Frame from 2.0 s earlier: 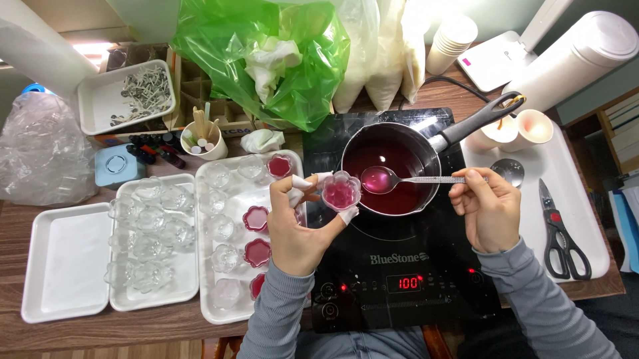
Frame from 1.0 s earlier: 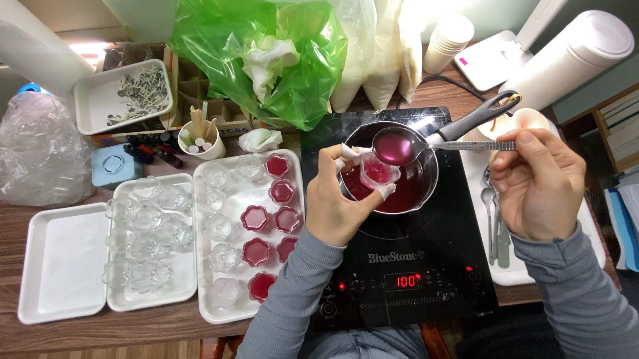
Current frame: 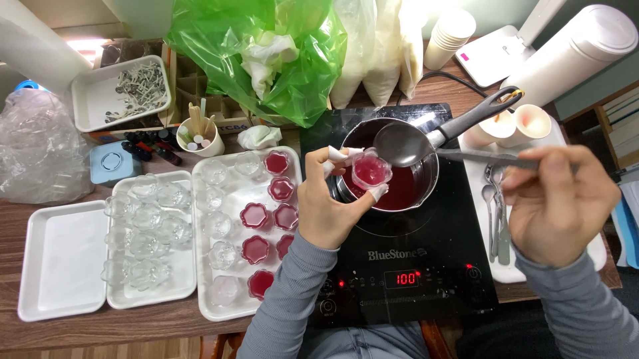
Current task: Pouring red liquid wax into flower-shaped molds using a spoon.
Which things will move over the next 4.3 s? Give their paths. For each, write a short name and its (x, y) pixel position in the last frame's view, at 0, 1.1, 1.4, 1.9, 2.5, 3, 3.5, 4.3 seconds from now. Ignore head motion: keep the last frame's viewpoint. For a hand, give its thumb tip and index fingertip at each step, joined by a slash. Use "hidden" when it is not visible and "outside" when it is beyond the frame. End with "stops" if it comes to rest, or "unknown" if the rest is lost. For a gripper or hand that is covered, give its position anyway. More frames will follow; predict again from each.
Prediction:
metal spoon: (463, 156) (420, 173) (432, 160) (448, 142) (446, 172) (454, 147) (427, 172) (452, 143)
clear flower-shaped mold: (370, 171) (343, 178) (351, 177) (374, 169) (373, 166) (361, 172) (353, 175) (361, 174)
left hand: (384, 184)/(340, 156) (355, 195)/(308, 169) (363, 193)/(317, 166) (387, 184)/(344, 155) (385, 181)/(341, 153) (373, 190)/(327, 157) (366, 193)/(307, 138) (374, 192)/(320, 137)
right hand: (552, 155)/(526, 160) (474, 165)/(459, 166) (496, 154)/(481, 156) (531, 130)/(509, 137) (531, 177)/(513, 172) (525, 143)/(506, 151) (471, 162)/(458, 166) (526, 134)/(508, 140)

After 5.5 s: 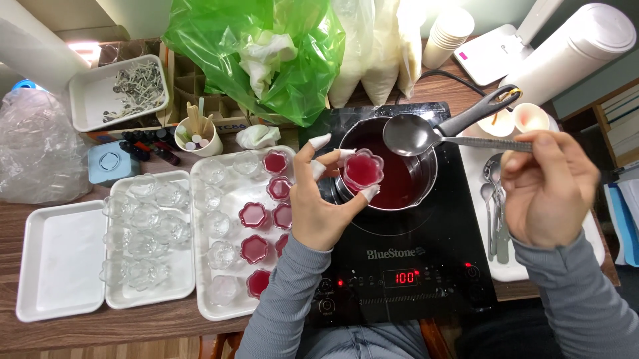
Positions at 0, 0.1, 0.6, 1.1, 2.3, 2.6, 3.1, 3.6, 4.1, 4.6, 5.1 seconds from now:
metal spoon: (464, 142) (458, 143) (428, 169) (430, 160) (429, 191) (462, 150) (434, 166) (423, 169) (452, 141) (446, 144) (449, 148)
clear flower-shaped mold: (363, 170) (358, 170) (350, 169) (349, 168) (365, 171) (364, 171) (351, 169) (350, 170) (359, 169) (371, 172) (374, 170)
left hand: (376, 188)/(324, 136) (369, 188)/(318, 140) (363, 187)/(309, 144) (363, 186)/(309, 147) (376, 189)/(329, 147) (375, 189)/(328, 148) (364, 188)/(310, 149) (363, 188)/(311, 151) (370, 187)/(324, 147) (383, 186)/(341, 143) (385, 185)/(342, 142)
right hand: (546, 141)/(526, 152) (532, 138)/(514, 147) (473, 161)/(460, 164) (490, 152)/(476, 153) (499, 219)/(495, 208) (554, 144)/(529, 160) (483, 157)/(470, 161) (479, 157)/(465, 160) (528, 129)/(510, 137) (522, 126)/(498, 137) (524, 131)/(501, 141)

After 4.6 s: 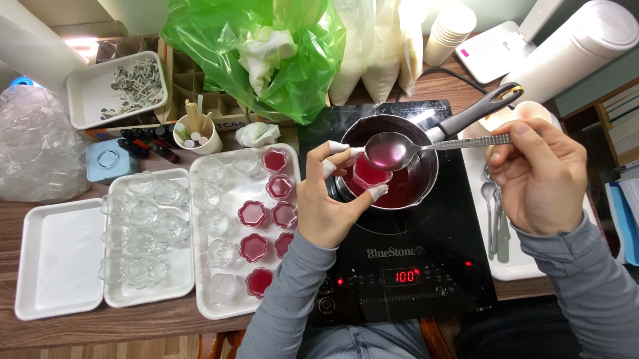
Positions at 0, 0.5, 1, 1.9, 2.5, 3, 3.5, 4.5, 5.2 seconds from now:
metal spoon: (447, 145) (451, 148) (457, 143) (433, 183) (439, 176) (424, 171) (318, 202) (226, 184) (230, 179)
clear flower-shaped mold: (371, 173) (374, 171) (365, 168) (358, 171) (358, 174) (336, 183) (266, 199) (215, 188) (222, 183)
left hand: (384, 187)/(341, 144) (385, 186)/(342, 142) (375, 186)/(331, 146) (371, 189)/(324, 154) (371, 190)/(326, 158) (351, 197)/(306, 167) (285, 211)/(239, 186) (232, 200)/(199, 173) (237, 194)/(208, 170)
right hand: (525, 126)/(501, 137) (527, 132)/(503, 141) (531, 134)/(514, 141) (467, 197)/(469, 194) (485, 189)/(483, 184) (508, 168)/(490, 173) (368, 206)/(366, 197) (257, 175)/(251, 176) (257, 173)/(250, 173)

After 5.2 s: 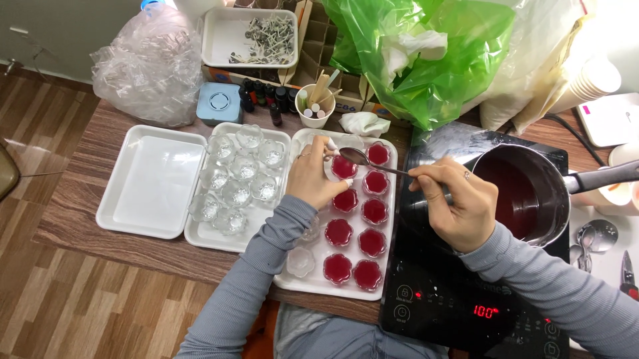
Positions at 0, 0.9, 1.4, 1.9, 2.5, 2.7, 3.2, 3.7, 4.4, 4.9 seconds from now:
metal spoon: (389, 170) (386, 169) (384, 171) (383, 172) (383, 174) (380, 175) (379, 176) (376, 178) (370, 185) (369, 188)
left hand: (347, 181)/(331, 149) (342, 182)/(333, 145) (339, 183)/(329, 146) (338, 188)/(329, 152) (336, 186)/(333, 145) (337, 187)/(334, 144) (334, 186)/(334, 143) (318, 159)/(314, 138) (345, 143)/(341, 130) (365, 152)/(358, 124)
right hand: (422, 174)/(416, 171) (419, 176)/(413, 173) (417, 174)/(412, 172) (418, 174)/(412, 173) (414, 175)/(408, 174) (411, 177)/(406, 176) (406, 182)/(400, 178) (405, 186)/(399, 181) (393, 200)/(392, 195) (391, 204)/(391, 197)

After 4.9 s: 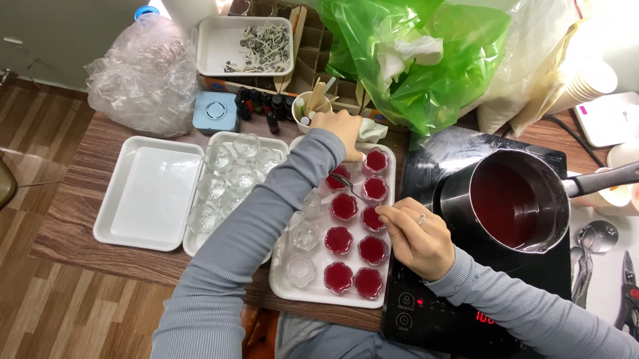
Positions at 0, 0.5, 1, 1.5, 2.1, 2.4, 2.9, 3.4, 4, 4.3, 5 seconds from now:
metal spoon: (360, 198) (362, 198) (364, 198) (396, 181) (441, 201) (504, 211) (563, 226) (539, 231) (524, 226) stops
clear flower-shaped mold: (353, 149) (351, 140) (348, 130) (305, 135) (360, 208) (413, 224) (454, 246) (457, 250) (459, 247) (457, 245) (457, 242)
left hand: (358, 160)/(351, 132) (352, 170)/(346, 144) (359, 143)/(346, 116) (302, 142)/(283, 105) (364, 230)/(326, 163) (419, 245)/(392, 188) (453, 267)/(440, 214) (459, 272)/(444, 223) (461, 269)/(448, 223) (459, 267)/(449, 227) (457, 264)/(445, 223)
right hand: (383, 215)/(382, 208) (384, 215)/(383, 207) (382, 216)/(383, 207) (437, 190)/(430, 188) (517, 202)/(493, 198) (606, 221)/(578, 220) outside/(624, 247) (609, 246)/(585, 241) (589, 242)/(567, 251) (588, 242)/(565, 250) (591, 237)/(571, 246)

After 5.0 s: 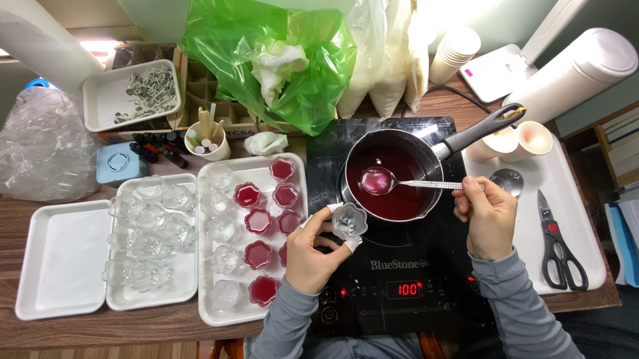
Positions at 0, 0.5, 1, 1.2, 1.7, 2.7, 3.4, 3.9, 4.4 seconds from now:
metal spoon: (419, 183) (432, 170) (451, 155) (454, 159) (458, 173) (423, 183) (462, 148) (456, 157) (459, 172)
clear flower-shaped mold: (348, 220) (349, 208) (380, 179) (381, 176) (379, 177) (348, 197) (377, 177) (384, 173) (377, 176)
left hand: (356, 240)/(340, 206) (359, 228)/(339, 191) (386, 200)/(368, 161) (387, 196)/(370, 157) (385, 193)/(367, 158) (357, 218)/(338, 183) (381, 200)/(366, 162) (391, 195)/(374, 156) (381, 198)/(367, 161)
right hand: (469, 179)/(458, 192) (494, 167)/(483, 182) (528, 147)/(511, 169) (527, 151)/(509, 165) (544, 178)/(526, 192) (472, 175)/(463, 190) (536, 140)/(524, 157) (528, 149)/(508, 164) (541, 174)/(524, 187)

